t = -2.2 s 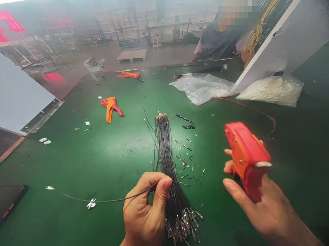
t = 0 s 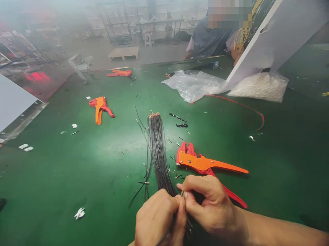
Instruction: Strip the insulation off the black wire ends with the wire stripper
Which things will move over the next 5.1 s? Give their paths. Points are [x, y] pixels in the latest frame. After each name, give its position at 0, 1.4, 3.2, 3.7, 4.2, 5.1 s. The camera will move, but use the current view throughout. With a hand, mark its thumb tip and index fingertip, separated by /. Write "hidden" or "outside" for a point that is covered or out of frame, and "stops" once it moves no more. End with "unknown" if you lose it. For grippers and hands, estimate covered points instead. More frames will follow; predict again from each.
red and orange wire stripper: [203, 165] [203, 161] [214, 197] [216, 197] [218, 196] [208, 200]
single black wire: [163, 237] [138, 215] [137, 231] [138, 232] [139, 233] [141, 225]
left hand: [176, 200]/[182, 218] [165, 191]/[170, 200] [163, 199]/[172, 211] unknown
right hand: [188, 194]/[185, 205] [217, 177]/[211, 161] [234, 220]/[210, 231] unknown

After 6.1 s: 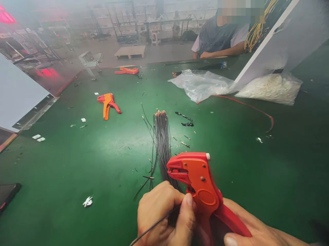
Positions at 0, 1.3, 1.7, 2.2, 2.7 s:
red and orange wire stripper: [206, 195] [219, 187] [227, 188] [219, 180] [224, 185]
single black wire: [152, 228] [157, 220] [165, 223] [166, 226] [155, 203]
left hand: [184, 196]/[192, 216] [183, 195]/[187, 208] [189, 200]/[189, 217] [206, 209]/[194, 223] [207, 211]/[195, 219]
right hand: outside/[201, 236] [248, 239]/[214, 240] [259, 243]/[213, 236] [254, 230]/[203, 207] outside/[208, 222]

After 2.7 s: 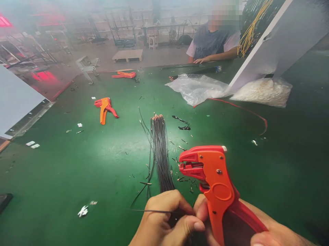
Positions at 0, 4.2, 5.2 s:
single black wire: [152, 211] [137, 200] hidden
left hand: [203, 218]/[193, 226] [177, 195]/[174, 209] unknown
right hand: outside/[205, 230] [237, 222]/[189, 209] unknown

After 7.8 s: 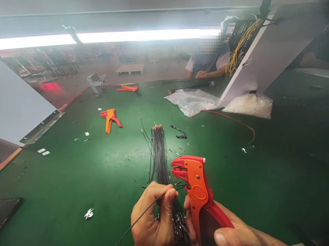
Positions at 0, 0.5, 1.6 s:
single black wire: [141, 216] [165, 213] [170, 226]
left hand: [168, 191]/[175, 194] [175, 197]/[182, 204] [180, 205]/[186, 212]
right hand: [226, 242]/[195, 221] outside [213, 222]/[202, 232]

